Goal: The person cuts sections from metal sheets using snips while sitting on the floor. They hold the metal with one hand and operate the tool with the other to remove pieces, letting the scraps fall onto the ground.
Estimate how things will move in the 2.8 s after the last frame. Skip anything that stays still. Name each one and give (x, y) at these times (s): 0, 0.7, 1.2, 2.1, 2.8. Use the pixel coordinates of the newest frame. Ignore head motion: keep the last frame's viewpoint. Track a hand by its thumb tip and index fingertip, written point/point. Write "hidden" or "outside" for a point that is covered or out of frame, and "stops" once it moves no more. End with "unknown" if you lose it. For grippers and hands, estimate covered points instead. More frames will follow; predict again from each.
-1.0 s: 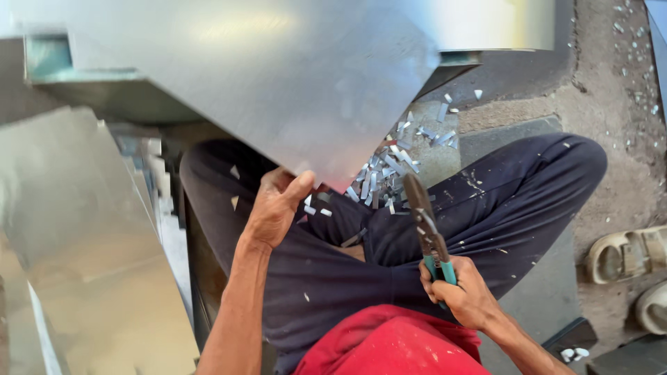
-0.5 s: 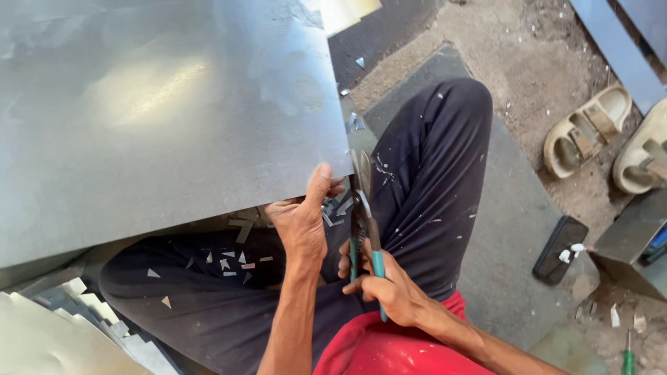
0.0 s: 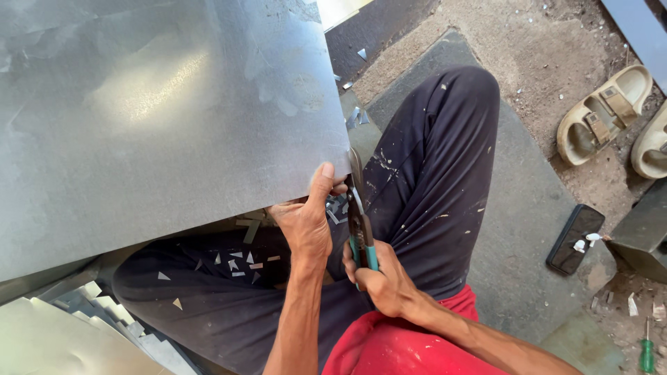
large notched metal sheet: (146, 115) (68, 123) (62, 141) (63, 217) (81, 203)
tin snips with teal handles: (361, 221) (371, 231) (352, 217) (286, 270) (274, 254)
left hand: (325, 168)/(322, 165) (293, 187)/(290, 187) (137, 210)/(165, 202) (155, 318)/(167, 307) (128, 295)/(167, 299)
right hand: (360, 273)/(347, 259) (386, 285)/(380, 279) (370, 263)/(362, 259) (331, 308)/(310, 296) (303, 276)/(302, 270)

